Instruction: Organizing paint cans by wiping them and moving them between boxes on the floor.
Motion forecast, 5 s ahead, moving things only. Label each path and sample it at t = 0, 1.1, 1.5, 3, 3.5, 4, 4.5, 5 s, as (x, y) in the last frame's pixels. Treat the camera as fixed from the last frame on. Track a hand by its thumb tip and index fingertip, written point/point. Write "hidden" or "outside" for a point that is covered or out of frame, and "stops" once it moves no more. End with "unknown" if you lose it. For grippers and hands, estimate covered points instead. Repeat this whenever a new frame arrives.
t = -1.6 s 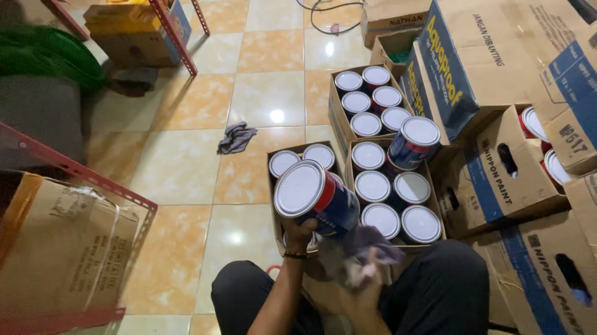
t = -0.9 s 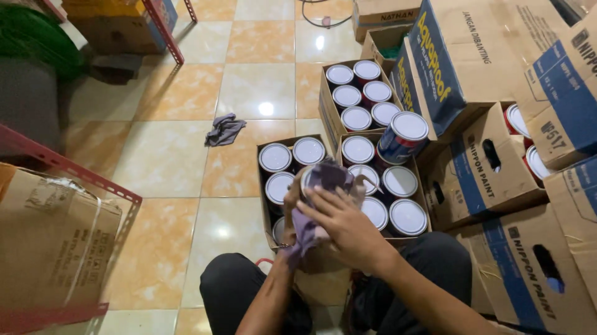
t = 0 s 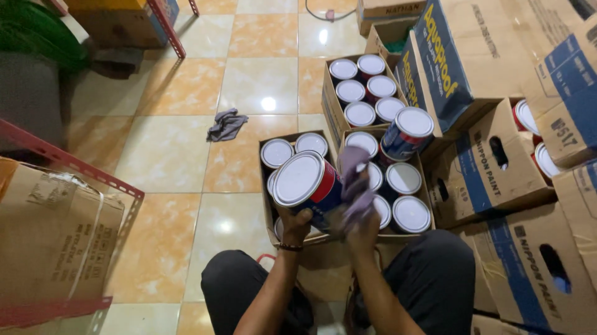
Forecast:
purple wiping cloth: (355, 189) (390, 141) (389, 141) (314, 190) (331, 183) (327, 202) (358, 217) (377, 167)
blue and red paint can with white lid: (311, 188) (370, 126) (367, 124) (364, 130) stops
blue and red paint can with white lid: hidden (316, 177) (316, 177) (323, 177) (327, 176) (338, 184) (312, 186) (350, 196)
left hand: (314, 211)/(281, 176) (372, 155)/(347, 124) (374, 153)/(342, 121) (295, 201)/(289, 182) (343, 211)/(322, 150) (355, 214)/(329, 152) (314, 209)/(291, 187) (367, 226)/(345, 170)
right hand: (350, 216)/(345, 225) (387, 132)/(378, 144) (388, 137)/(380, 152) (318, 201)/(325, 160) (337, 193)/(317, 157) (327, 210)/(304, 190) (347, 219)/(337, 208) (360, 185)/(355, 180)

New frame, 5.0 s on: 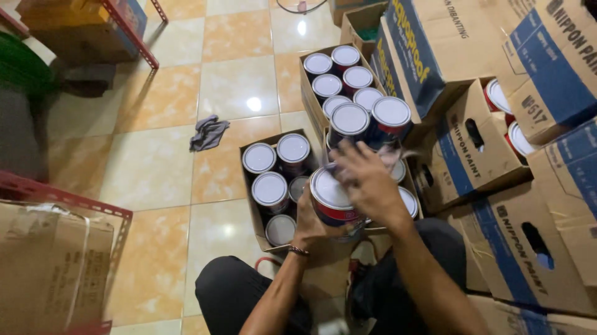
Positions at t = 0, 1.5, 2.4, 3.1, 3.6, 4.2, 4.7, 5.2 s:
purple wiping cloth: (359, 162) (436, 156) hidden (307, 175) (308, 190) (294, 203) (298, 185) (344, 177)
blue and red paint can with white lid: (335, 197) (396, 148) stops
blue and red paint can with white lid: (271, 192) (271, 192) (264, 186) (309, 187) (305, 200) (294, 200) (300, 190) (302, 172)
left hand: (357, 226)/(326, 170) (387, 172)/(375, 163) (261, 180)/(256, 175) (326, 212)/(298, 162) (321, 213)/(302, 187) (295, 203)/(285, 185) (310, 204)/(286, 177) (324, 198)/(288, 167)
right hand: (344, 184)/(338, 179) (448, 136)/(451, 145) (281, 187)/(275, 170) (310, 195)/(307, 160) (329, 207)/(299, 189) (307, 246)/(287, 200) (306, 211)/(289, 188) (351, 193)/(350, 196)

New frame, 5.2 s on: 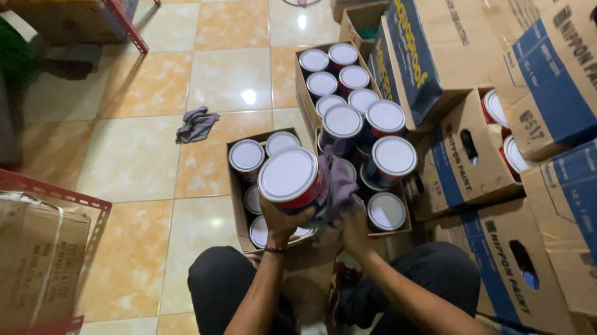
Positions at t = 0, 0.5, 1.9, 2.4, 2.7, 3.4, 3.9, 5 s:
purple wiping cloth: (338, 189) (365, 202) (248, 159) (255, 163) (266, 160) (288, 205) (337, 221) (431, 222)
blue and red paint can with white lid: (295, 182) (353, 175) (349, 166) stops
blue and red paint can with white lid: (247, 158) (247, 158) (240, 156) (241, 162) (255, 168) (312, 187) (302, 201) (405, 228)
left hand: (315, 212)/(280, 174) (351, 178)/(335, 151) (227, 171)/(228, 165) (235, 190)/(233, 167) (281, 206)/(243, 161) (321, 203)/(311, 175) (307, 231)/(288, 191) (402, 234)/(377, 208)
right hand: (343, 207)/(342, 210) (375, 183)/(364, 183) (252, 171)/(246, 144) (249, 183)/(257, 143) (255, 189)/(265, 140) (302, 216)/(288, 202) (334, 207)/(331, 205) (423, 222)/(427, 218)

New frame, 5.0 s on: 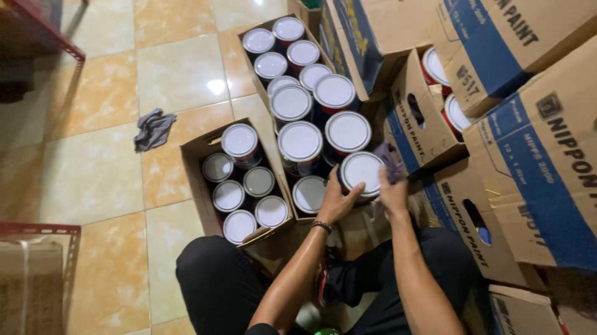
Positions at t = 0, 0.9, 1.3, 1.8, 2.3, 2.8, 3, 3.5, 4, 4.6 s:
purple wiping cloth: (391, 166) (267, 145) (268, 146) (276, 159) (266, 178) (304, 149) (322, 180) (327, 194) (344, 185) (340, 202)
blue and red paint can with white lid: (361, 176) (355, 152) stops
blue and red paint can with white lid: (242, 145) (242, 145) (248, 122) (227, 144) (260, 187) (252, 192) (252, 200) (271, 176) (316, 161) (310, 166)
left hand: (363, 183)/(338, 163) (246, 138)/(239, 140) (248, 123)/(243, 119) (263, 176)/(216, 131) (291, 196)/(261, 160) (290, 211)/(258, 163) (284, 201)/(252, 173) (303, 201)/(256, 158) (315, 170)/(299, 149) (303, 171)/(285, 158)
right hand: (382, 167)/(387, 162) (260, 138)/(277, 153) (257, 127)/(273, 140) (259, 136)/(268, 147) (273, 201)/(249, 164) (289, 157)/(274, 150) (320, 182)/(309, 176) (337, 178)/(323, 177) (322, 168)/(341, 173) (331, 186)/(340, 175)

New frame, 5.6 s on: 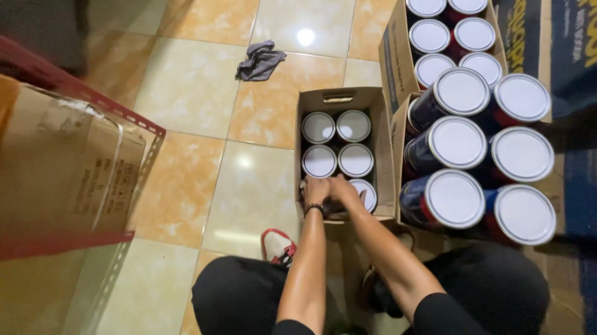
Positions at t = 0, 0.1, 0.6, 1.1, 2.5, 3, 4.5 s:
purple wiping cloth: (362, 196) (357, 193) (321, 185) (322, 182) (315, 204) (332, 187) (347, 168)
blue and red paint can with white lid: (319, 194) (318, 195) (313, 195) (311, 198) (309, 199) (316, 196) (320, 212)
left hand: (323, 179)/(314, 175) (327, 181)/(306, 181) (324, 185)/(301, 187) (324, 182)/(308, 192) (310, 195)/(291, 191) (318, 185)/(306, 193) (333, 259)/(306, 186)
right hand: (326, 189)/(326, 184) (335, 190)/(331, 184) (335, 184)/(332, 190) (329, 189)/(332, 192) (317, 198)/(326, 195) (327, 190)/(335, 194) (360, 169)/(338, 159)

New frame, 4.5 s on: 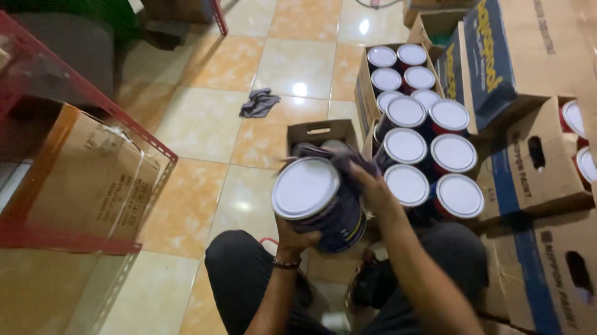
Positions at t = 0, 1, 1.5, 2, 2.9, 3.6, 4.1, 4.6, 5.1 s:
purple wiping cloth: (338, 160) (262, 223) (261, 215) (259, 221) (313, 206) (336, 179) (322, 154) (352, 196) (371, 291)
blue and red paint can with white lid: (319, 203) (240, 221) (246, 225) (244, 213) (243, 178) (243, 178) (243, 178) (243, 178) hidden
blue and red paint can with white lid: (310, 187) (310, 187) (310, 187) (310, 187) (303, 189) (317, 161) (316, 182) (300, 231) (298, 234)
left hand: (330, 235)/(308, 180) (234, 220)/(223, 213) (237, 228)/(228, 221) (248, 217)/(246, 221) (307, 189)/(293, 180) (317, 171)/(304, 150) (344, 202)/(306, 153) (289, 261)/(272, 194) (314, 257)/(270, 202)
right hand: (346, 160)/(331, 155) (259, 210)/(259, 207) (244, 217)/(258, 218) (249, 221)/(253, 223) (304, 202)/(307, 212) (329, 163)/(336, 168) (321, 167)/(335, 152) (348, 201)/(336, 200) (378, 261)/(369, 247)

